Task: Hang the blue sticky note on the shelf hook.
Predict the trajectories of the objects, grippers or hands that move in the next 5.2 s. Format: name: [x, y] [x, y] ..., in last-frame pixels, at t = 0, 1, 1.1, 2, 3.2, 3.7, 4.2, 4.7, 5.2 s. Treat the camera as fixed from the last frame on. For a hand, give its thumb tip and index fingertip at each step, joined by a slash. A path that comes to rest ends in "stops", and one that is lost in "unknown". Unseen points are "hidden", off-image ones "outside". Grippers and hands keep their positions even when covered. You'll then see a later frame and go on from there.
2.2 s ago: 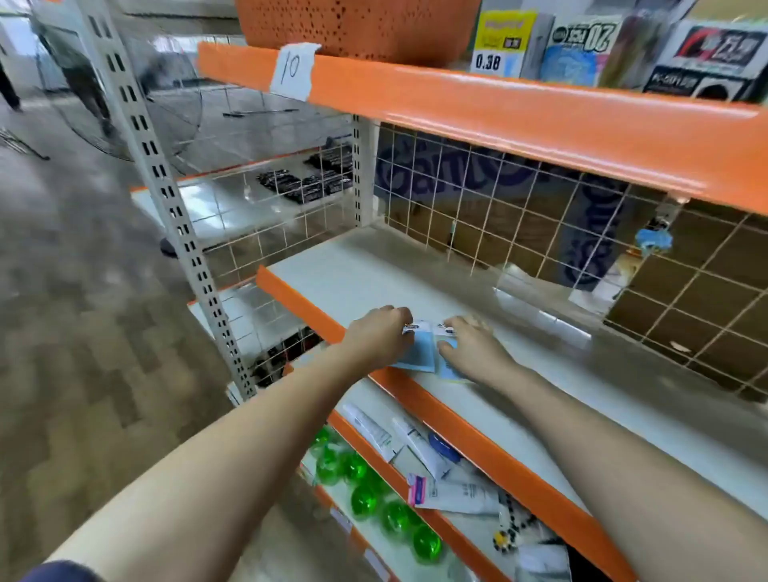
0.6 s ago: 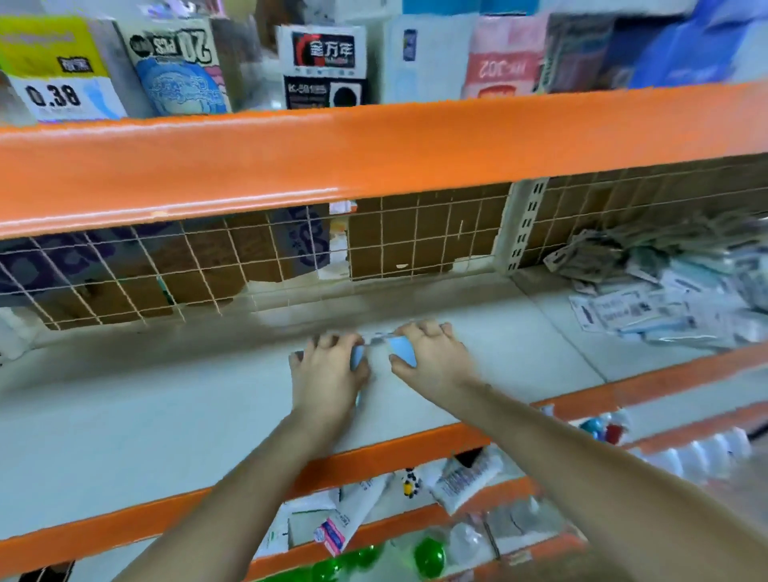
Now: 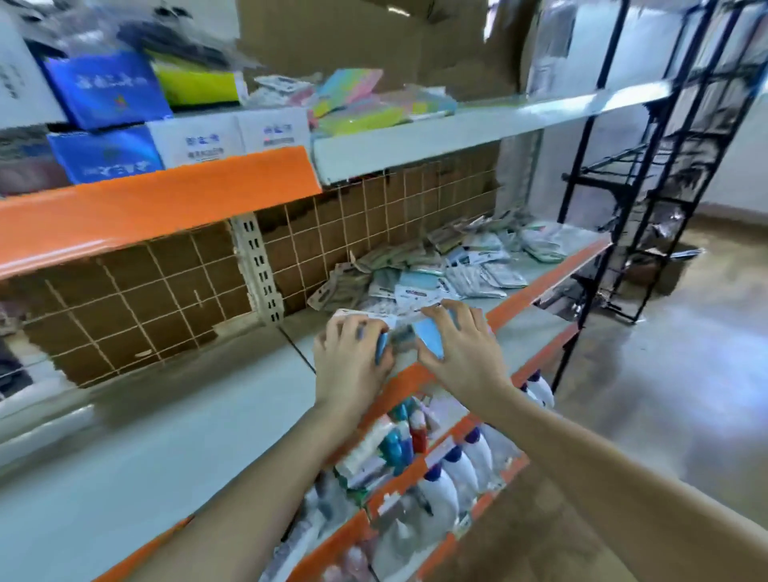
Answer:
blue sticky note pack: [364, 340] [664, 226] [675, 218] [746, 179] [717, 103] [700, 98] [678, 104] [636, 110] [625, 111]
blue sticky note pack: [428, 336] [721, 235] [732, 227] outside [742, 98] [731, 89] [700, 98] [664, 94] [652, 99]
left hand: [386, 353]/[381, 336] [672, 247]/[668, 231] [680, 240]/[675, 224] [752, 188]/[737, 181] [717, 90]/[694, 91] [692, 81]/[692, 79] [687, 84]/[673, 81] [627, 100]/[630, 106] [619, 100]/[617, 103]
right hand: [419, 338]/[428, 308] [703, 247]/[722, 229] [713, 238]/[732, 222] [753, 194]/[761, 186] [708, 97]/[707, 108] [703, 79]/[690, 96] [666, 91]/[668, 100] [638, 94]/[635, 101] [631, 101]/[625, 100]

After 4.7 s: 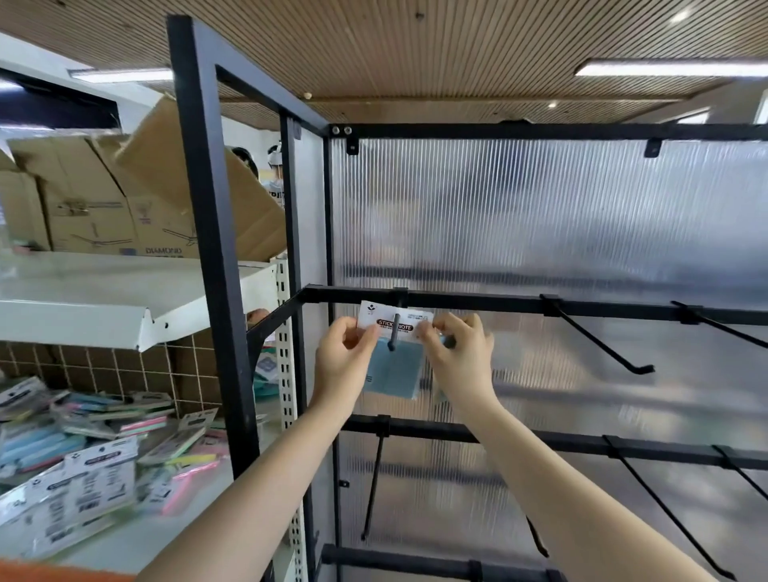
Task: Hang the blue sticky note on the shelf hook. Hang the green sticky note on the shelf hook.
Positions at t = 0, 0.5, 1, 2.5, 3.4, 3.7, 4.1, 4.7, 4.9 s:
blue sticky note pack: [446, 343] [457, 344] [444, 396] [394, 374] [394, 347] [400, 351] stops
left hand: [375, 324]/[370, 339] [379, 318]/[366, 322] [413, 366]/[426, 390] [372, 338]/[351, 315] [353, 368]/[351, 371] [358, 452]/[368, 453] [281, 549]/[296, 547] outside outside
right hand: [421, 319]/[423, 332] [432, 328]/[454, 323] [396, 407]/[445, 351] [403, 345]/[431, 322] [411, 377]/[421, 377] [423, 447]/[427, 456] [363, 483]/[362, 500] [72, 561]/[86, 568] [16, 577]/outside

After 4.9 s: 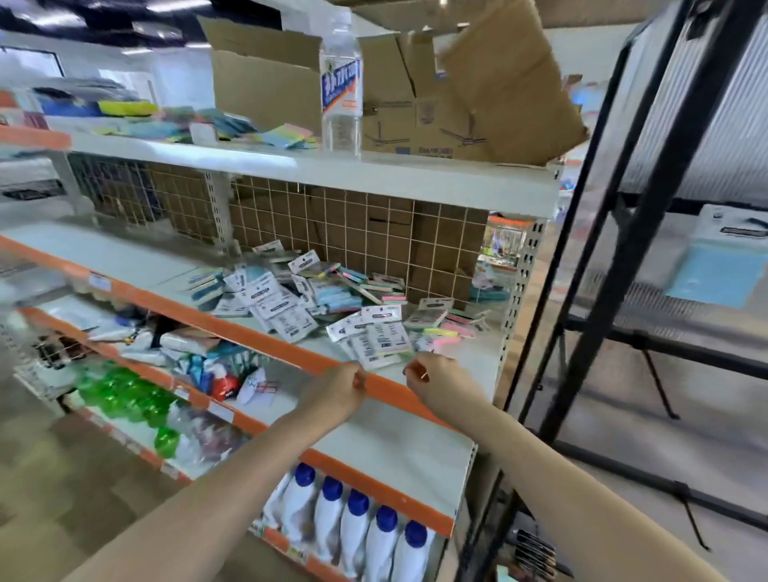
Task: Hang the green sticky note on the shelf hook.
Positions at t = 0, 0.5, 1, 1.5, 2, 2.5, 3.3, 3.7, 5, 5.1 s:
green sticky note pack: [358, 341] [358, 341] [355, 330] [354, 331] [347, 310] [343, 296] [423, 355] [514, 419] outside outside
green sticky note pack: hidden hidden [390, 335] [386, 336] [393, 313] [393, 314] [454, 360] [567, 428] outside outside
left hand: [365, 379]/[370, 382] [357, 352]/[361, 348] [378, 364]/[375, 330] [362, 364]/[366, 335] [344, 311]/[345, 315] [340, 304]/[344, 295] [446, 330]/[448, 347] [536, 368]/[557, 388] outside outside
right hand: [409, 369]/[410, 375] [376, 352]/[379, 337] [381, 350]/[389, 326] [372, 356]/[379, 327] [413, 308]/[401, 317] [384, 313]/[396, 316] [460, 342]/[464, 344] [578, 415]/[575, 402] outside outside

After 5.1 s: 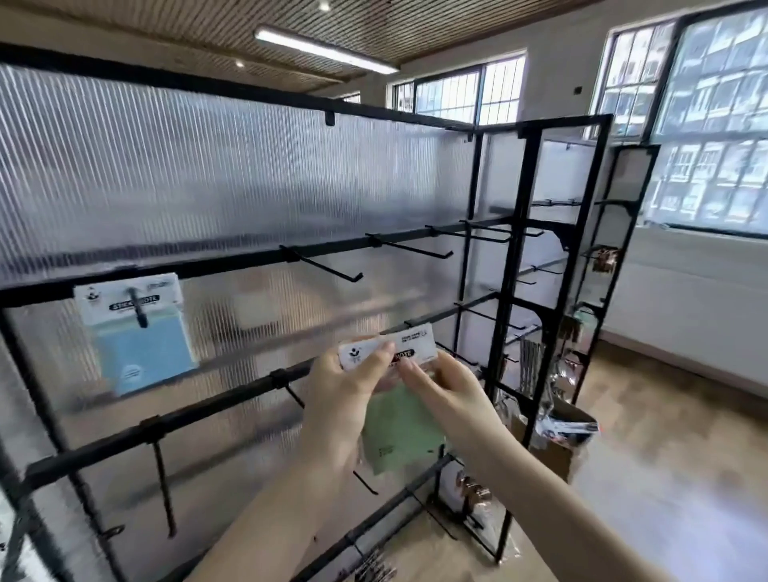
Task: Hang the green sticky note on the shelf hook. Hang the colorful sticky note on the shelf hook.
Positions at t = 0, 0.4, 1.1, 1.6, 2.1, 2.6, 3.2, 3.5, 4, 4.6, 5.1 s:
green sticky note pack: [397, 402] [381, 335] [375, 309] [372, 312] [332, 302] [298, 285] stops
left hand: [393, 339]/[396, 339] [371, 277]/[375, 284] [363, 264]/[364, 277] [355, 275]/[356, 282] [310, 280]/[285, 282] [274, 283]/[268, 297] [264, 379]/[278, 381] [225, 426]/[243, 431] outside outside outside
right hand: [398, 358]/[395, 369] [376, 290]/[369, 290] [366, 271]/[361, 283] [362, 278]/[363, 291] [328, 275]/[334, 257] [301, 282]/[307, 281] [296, 353]/[289, 363] [244, 400]/[235, 411] outside outside outside

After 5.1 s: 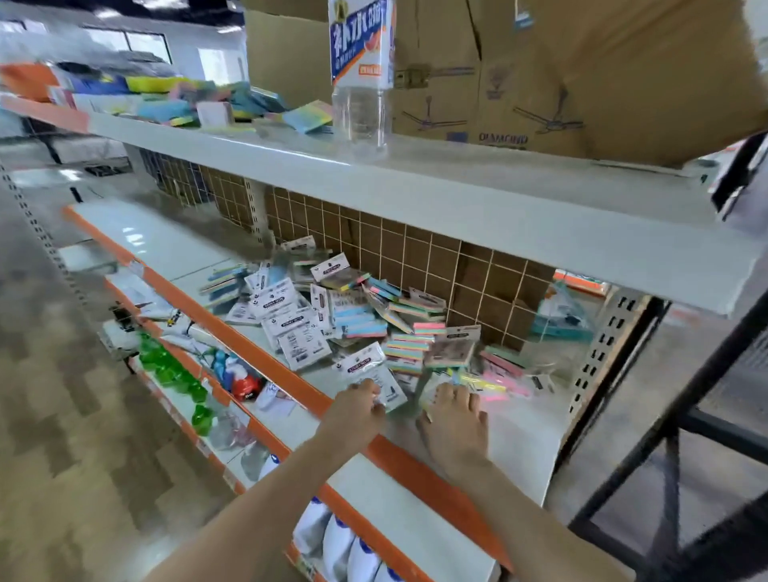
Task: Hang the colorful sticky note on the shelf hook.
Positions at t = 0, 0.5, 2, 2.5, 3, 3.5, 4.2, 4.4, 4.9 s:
green sticky note pack: [374, 378] [374, 384] [391, 387] [445, 433] outside outside hidden hidden hidden
multicolored sticky note pack: [462, 391] [463, 396] [475, 401] [524, 474] outside hidden hidden hidden hidden
left hand: [379, 404]/[379, 389] [397, 397]/[392, 358] [379, 369]/[379, 364] [452, 404]/[453, 400] outside unknown
right hand: [422, 409]/[442, 386] [421, 445]/[440, 417] [463, 415]/[476, 398] [527, 495]/[521, 486] outside unknown

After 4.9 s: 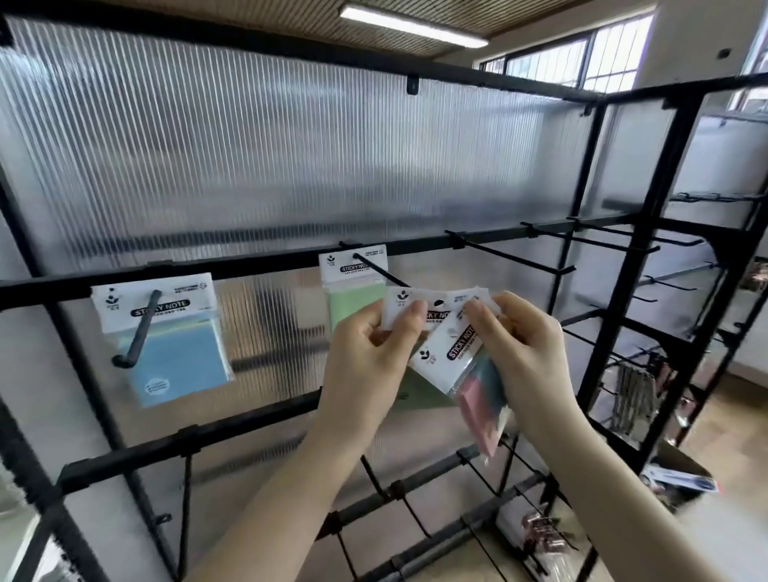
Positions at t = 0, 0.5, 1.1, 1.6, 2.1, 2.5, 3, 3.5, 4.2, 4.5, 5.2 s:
green sticky note pack: [418, 350] [413, 342] [366, 301] stops
multicolored sticky note pack: [472, 376] [511, 345] [444, 320] [459, 330] [643, 306] [763, 265] [721, 272] [600, 278] [508, 273] [505, 271] [492, 281]
left hand: [426, 302]/[433, 327] [421, 292]/[414, 298] [360, 270]/[333, 273] [339, 300]/[347, 322] [524, 302]/[522, 314] [608, 261]/[588, 288] [569, 261]/[584, 289] [495, 279]/[485, 288] [437, 308]/[439, 329] [436, 344]/[439, 351] [301, 444]/[312, 450]
right hand: [468, 302]/[470, 328] [453, 292]/[452, 316] [393, 270]/[409, 285] [409, 282]/[418, 303] [548, 298]/[536, 327] [596, 272]/[611, 299] [570, 265]/[578, 291] [522, 276]/[533, 269] [468, 288]/[467, 304] [464, 308]/[467, 323] [317, 422]/[323, 446]

